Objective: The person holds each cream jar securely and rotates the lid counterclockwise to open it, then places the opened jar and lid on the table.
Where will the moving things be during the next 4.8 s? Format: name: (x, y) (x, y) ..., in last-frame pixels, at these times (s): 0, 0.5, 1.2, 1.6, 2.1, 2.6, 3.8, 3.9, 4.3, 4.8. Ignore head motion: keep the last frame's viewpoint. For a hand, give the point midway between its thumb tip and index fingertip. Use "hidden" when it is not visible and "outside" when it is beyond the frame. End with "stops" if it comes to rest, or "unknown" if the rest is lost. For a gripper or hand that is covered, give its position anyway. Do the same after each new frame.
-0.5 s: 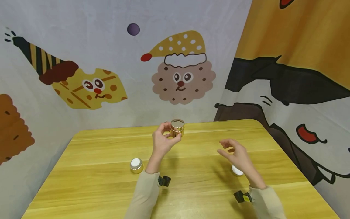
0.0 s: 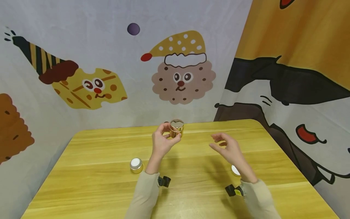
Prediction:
right hand: (212, 141) (202, 135) (189, 130) (183, 128) (178, 128) (178, 126) (180, 127) stops

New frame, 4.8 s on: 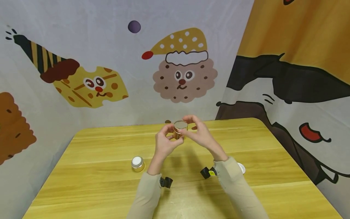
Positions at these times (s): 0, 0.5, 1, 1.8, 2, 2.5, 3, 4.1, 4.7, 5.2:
gold lid with white lining: (180, 125) (181, 125) (181, 126) (180, 125) (181, 126) (181, 124) (195, 122) (212, 127) stops
right hand: (182, 125) (181, 125) (181, 126) (181, 125) (181, 127) (181, 124) (195, 123) (214, 128) stops

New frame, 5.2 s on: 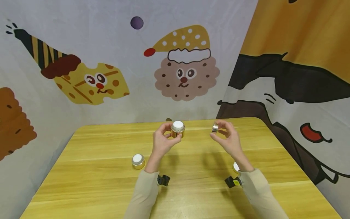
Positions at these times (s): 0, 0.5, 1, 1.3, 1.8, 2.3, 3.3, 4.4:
small gold cream jar: (178, 130) (177, 129) (177, 129) (177, 130) (177, 129) (177, 130) (177, 130) (171, 135)
gold lid with white lining: (215, 128) (213, 131) (213, 133) (212, 135) (210, 142) (208, 146) (206, 157) (206, 159)
left hand: (178, 131) (178, 131) (178, 131) (178, 131) (178, 131) (178, 131) (178, 131) (173, 137)
right hand: (214, 129) (213, 131) (211, 133) (210, 135) (207, 142) (206, 146) (205, 159) (204, 162)

